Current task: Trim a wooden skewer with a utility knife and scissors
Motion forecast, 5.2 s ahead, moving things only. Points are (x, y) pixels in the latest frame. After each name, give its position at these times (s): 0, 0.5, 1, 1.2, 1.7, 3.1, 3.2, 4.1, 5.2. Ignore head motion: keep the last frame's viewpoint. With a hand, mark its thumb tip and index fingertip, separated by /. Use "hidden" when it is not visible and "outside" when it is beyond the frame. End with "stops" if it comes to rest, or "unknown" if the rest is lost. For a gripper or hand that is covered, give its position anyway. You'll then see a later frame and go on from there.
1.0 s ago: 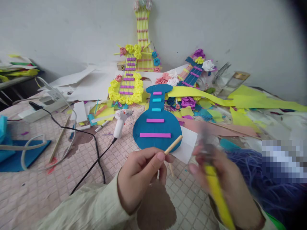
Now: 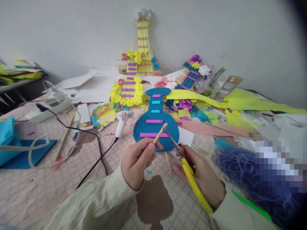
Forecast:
yellow and red handled scissors: (183, 159) (181, 162) (181, 163) (180, 164) (180, 166) (178, 171) (177, 170) (180, 172) (198, 163)
wooden skewer: (156, 139) (162, 141) (164, 142) (165, 143) (165, 144) (164, 144) (163, 144) (165, 151) (148, 139)
left hand: (154, 144)/(161, 149) (156, 148)/(159, 158) (158, 150)/(159, 159) (158, 153)/(164, 153) (158, 152)/(163, 146) (158, 151)/(164, 148) (159, 151)/(165, 155) (159, 156)/(167, 163) (152, 141)/(151, 149)
right hand: (173, 168)/(177, 160) (174, 170)/(177, 157) (173, 169)/(177, 158) (172, 169)/(177, 160) (171, 172)/(176, 163) (173, 178)/(173, 168) (173, 176)/(175, 167) (171, 173)/(174, 160) unknown

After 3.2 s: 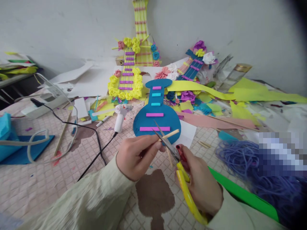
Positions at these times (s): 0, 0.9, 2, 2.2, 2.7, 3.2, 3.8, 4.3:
yellow and red handled scissors: (179, 164) (182, 166) (201, 157) (204, 156) (264, 173) (222, 181) (203, 113) (190, 126)
wooden skewer: (164, 137) (166, 146) (147, 132) (148, 131) (148, 130) (150, 127) (149, 122) (148, 119)
green utility knife: (240, 193) (240, 193) (240, 193) (240, 193) (240, 193) (218, 184) (206, 111) (205, 127)
left hand: (159, 145)/(165, 150) (159, 150)/(168, 158) (151, 135)/(151, 144) (150, 135)/(151, 142) (154, 133)/(148, 141) (154, 133)/(153, 133) (151, 127)/(151, 129) (150, 124)/(155, 123)
right hand: (174, 171)/(176, 161) (172, 167)/(175, 154) unknown

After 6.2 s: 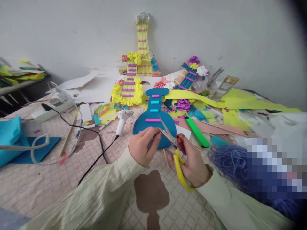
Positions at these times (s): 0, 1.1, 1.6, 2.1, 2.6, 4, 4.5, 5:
yellow and red handled scissors: (176, 149) (179, 151) (180, 149) (177, 149) (176, 150) (177, 154) stops
wooden skewer: (159, 131) (164, 134) (158, 131) (161, 129) (162, 132) (166, 136) stops
left hand: (160, 136)/(163, 135) (163, 142)/(167, 138) (158, 134)/(165, 132) (161, 133)/(161, 144) (160, 136)/(159, 147) (163, 142)/(163, 146) (163, 143)/(164, 145) (164, 141)/(162, 150)
right hand: (170, 156)/(174, 144) (174, 155)/(177, 148) (171, 154)/(175, 147) (171, 156)/(175, 148) (170, 157)/(173, 147) (170, 158)/(173, 148) (174, 162)/(174, 152) (172, 159)/(174, 147)

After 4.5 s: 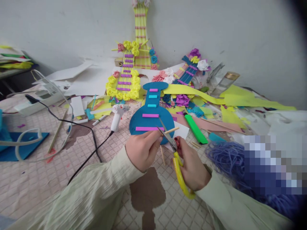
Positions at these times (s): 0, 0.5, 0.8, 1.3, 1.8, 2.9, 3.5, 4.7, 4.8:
left hand: (160, 140)/(162, 142) (161, 139)/(159, 148) (161, 140)/(162, 145) (161, 139)/(166, 133) (160, 138)/(165, 139) (163, 138)/(166, 148) (162, 138)/(166, 147) (162, 138)/(163, 145) (161, 138)/(163, 145)
right hand: (171, 159)/(172, 149) (169, 157)/(172, 145) (168, 157)/(171, 146) (168, 156)/(171, 148) (168, 153)/(173, 144) (170, 159)/(176, 150) (169, 156)/(175, 148) (174, 160)/(177, 150) (173, 159)/(177, 149)

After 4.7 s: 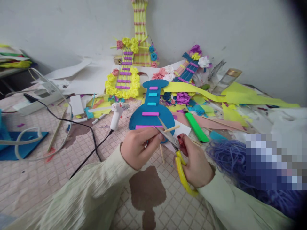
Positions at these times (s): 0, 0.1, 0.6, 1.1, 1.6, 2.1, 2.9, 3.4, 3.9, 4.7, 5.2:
yellow and red handled scissors: (178, 152) (178, 152) (178, 153) (179, 153) (178, 152) (177, 153) (179, 156) (193, 145) (189, 155) (188, 175) (173, 172)
wooden skewer: (164, 132) (164, 132) (165, 133) (166, 133) (165, 133) (164, 133) (165, 134) (166, 126) (161, 143) (150, 171) (146, 164)
left hand: (161, 137)/(163, 143) (161, 136)/(163, 143) (162, 138)/(165, 141) (164, 139)/(165, 143) (162, 138)/(161, 147) (161, 139)/(160, 148) (161, 138)/(160, 148) (144, 119)/(135, 95) (113, 100)/(126, 88) outside/(65, 122) (86, 189)/(117, 169)
right hand: (174, 158)/(177, 149) (174, 157)/(177, 147) (170, 156)/(174, 145) (172, 157)/(176, 146) (171, 156)/(178, 149) (169, 157)/(173, 146) (171, 160)/(176, 153) (178, 149)/(184, 138) (178, 160)/(179, 149) (184, 184)/(184, 179) (169, 184)/(184, 177)

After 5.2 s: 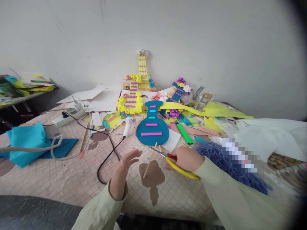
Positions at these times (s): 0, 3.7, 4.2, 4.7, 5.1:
left hand: (124, 158)/(137, 152) (150, 195)/(148, 177) unknown
right hand: (166, 166)/(176, 164) (127, 203)/(124, 173) unknown

